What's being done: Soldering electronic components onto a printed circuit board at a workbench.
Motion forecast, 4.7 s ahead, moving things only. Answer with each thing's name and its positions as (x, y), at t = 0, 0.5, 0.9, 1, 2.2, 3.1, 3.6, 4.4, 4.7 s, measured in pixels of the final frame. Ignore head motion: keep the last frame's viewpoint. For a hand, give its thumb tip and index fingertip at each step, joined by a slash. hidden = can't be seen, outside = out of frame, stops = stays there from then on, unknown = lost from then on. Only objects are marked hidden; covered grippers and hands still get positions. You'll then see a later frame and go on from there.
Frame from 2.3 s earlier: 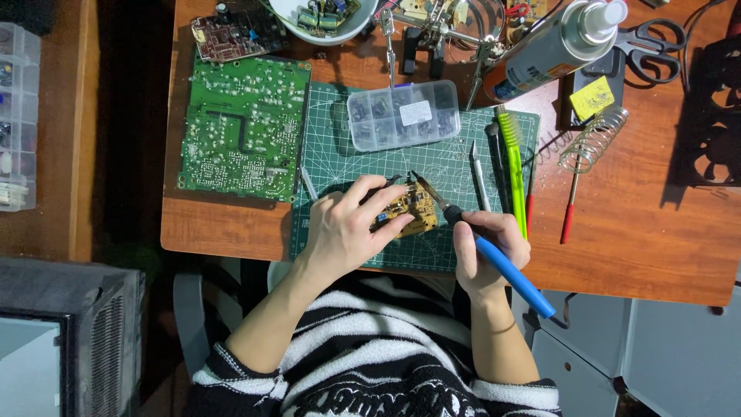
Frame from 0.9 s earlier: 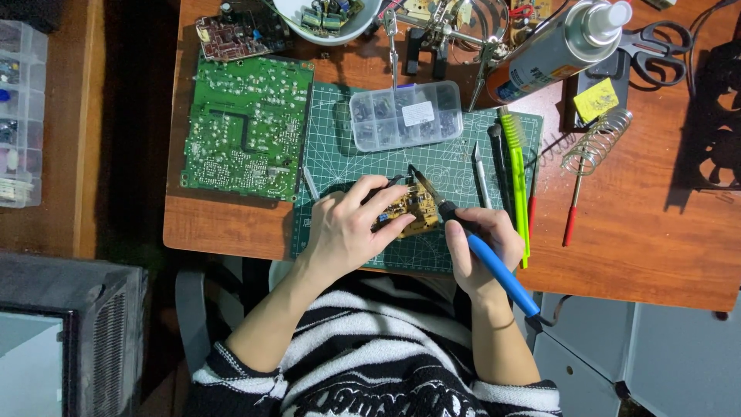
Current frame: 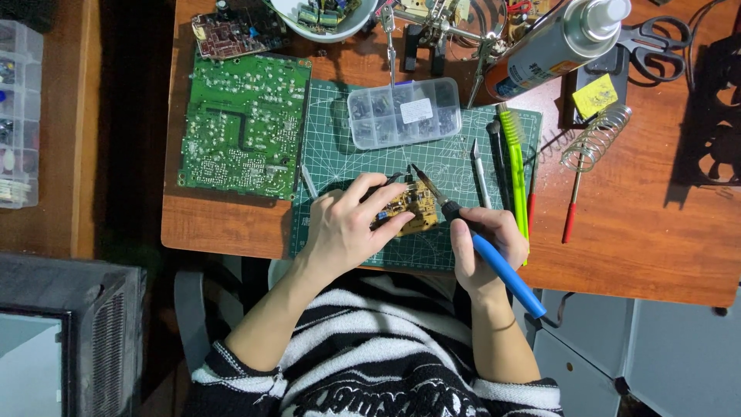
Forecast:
blue-handled soldering iron: (479, 243) (480, 244) (516, 217) (518, 217) (502, 264) (508, 277) (518, 279) (547, 275) (547, 279)
small yellow-brown circuit board: (408, 208) (407, 208) (428, 166) (429, 166) (409, 215) (409, 214) (410, 215) (413, 215) (417, 212)
black tweezers: (389, 181) (389, 181) (403, 132) (405, 129) (394, 188) hidden hidden (391, 186) (371, 184)
left hand: (409, 216)/(408, 189) (410, 217)/(407, 190) (437, 171)/(425, 139) (439, 172)/(424, 138) (412, 237)/(411, 194) (419, 238)/(414, 191) (415, 237)/(419, 201) (406, 212)/(414, 192) (382, 189)/(388, 163)
right hand: (462, 215)/(464, 212) (461, 216)/(462, 212) (495, 187)/(505, 176) (496, 188)/(509, 178) (488, 240)/(491, 231) (483, 245)/(485, 259) (498, 249)/(497, 254) (542, 245)/(532, 244) (545, 258)/(532, 248)

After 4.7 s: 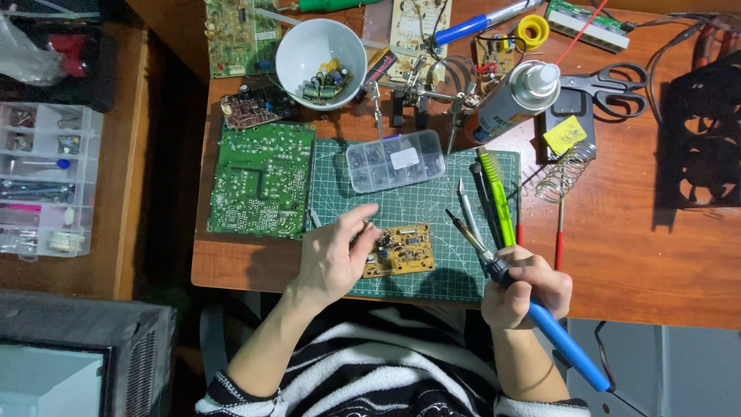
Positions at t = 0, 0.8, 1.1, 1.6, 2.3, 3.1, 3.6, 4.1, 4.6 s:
blue-handled soldering iron: (529, 305) (533, 286) (531, 286) (530, 285) (514, 292) (522, 292) stops
black tweezers: (365, 225) (418, 220) (430, 224) (422, 223) (379, 237) (425, 243) stops
left hand: (374, 229)/(378, 206) (414, 225)/(417, 222) (422, 226)/(427, 226) (420, 227)/(425, 225) (378, 241)/(386, 232) (425, 242)/(418, 249) (428, 245)/(418, 250) stops
right hand: (523, 284)/(514, 276) (543, 280)/(528, 264) (536, 277)/(524, 264) (534, 273)/(522, 260) (502, 270)/(501, 269) (514, 270)/(510, 268) stops

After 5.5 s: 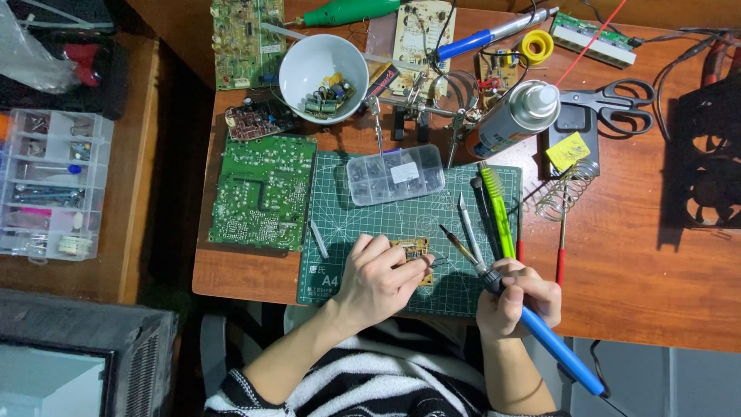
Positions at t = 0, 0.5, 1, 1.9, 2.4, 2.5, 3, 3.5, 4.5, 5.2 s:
blue-handled soldering iron: (522, 312) (522, 310) (523, 311) (507, 312) (498, 309) (497, 308) (494, 307) stops
black tweezers: (425, 262) (425, 261) (406, 262) (375, 251) (372, 249) (372, 248) (365, 242) (372, 239) stops
left hand: (425, 263)/(420, 269) (424, 261)/(423, 267) (414, 267)/(417, 264) (387, 258)/(387, 247) (384, 255)/(383, 247) (385, 256)/(381, 247) (361, 250)/(385, 244) (405, 285)/(390, 242) stops
right hand: (518, 291)/(510, 288) (518, 291)/(508, 288) (520, 288)/(512, 286) (482, 280)/(491, 299) (471, 275)/(480, 295) (470, 275)/(479, 294) (465, 273)/(470, 294) stops

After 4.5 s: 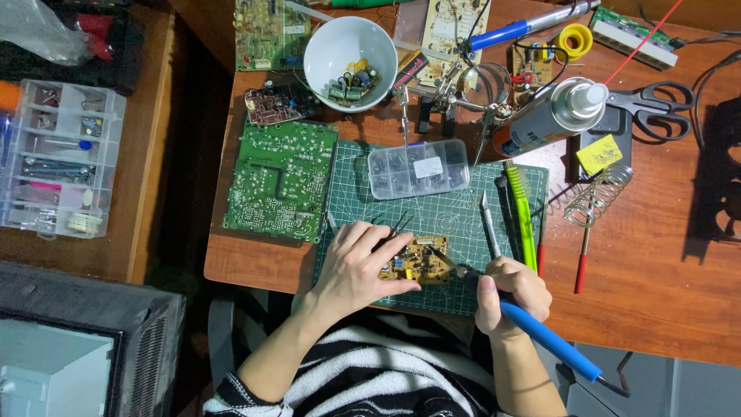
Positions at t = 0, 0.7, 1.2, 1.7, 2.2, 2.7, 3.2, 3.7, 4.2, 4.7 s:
blue-handled soldering iron: (512, 312) (513, 311) (513, 310) (527, 298) (530, 296) (518, 306) (524, 306) (556, 328) (553, 334) (532, 320)
left hand: (421, 288)/(409, 239) (418, 285)/(410, 239) (419, 286)/(412, 243) (417, 288)/(412, 248) (416, 285)/(414, 249) (416, 282)/(412, 244) (418, 282)/(412, 244) (415, 269)/(402, 232) (415, 271)/(403, 234) (417, 276)/(406, 237)
right hand: (485, 277)/(486, 295) (484, 274)/(486, 294) (484, 274)/(487, 293) (505, 266)/(503, 283) (511, 263)/(506, 283) (489, 269)/(491, 286) (498, 273)/(500, 288) (526, 296)/(534, 311) (521, 305)/(528, 320) (511, 284)/(511, 299)

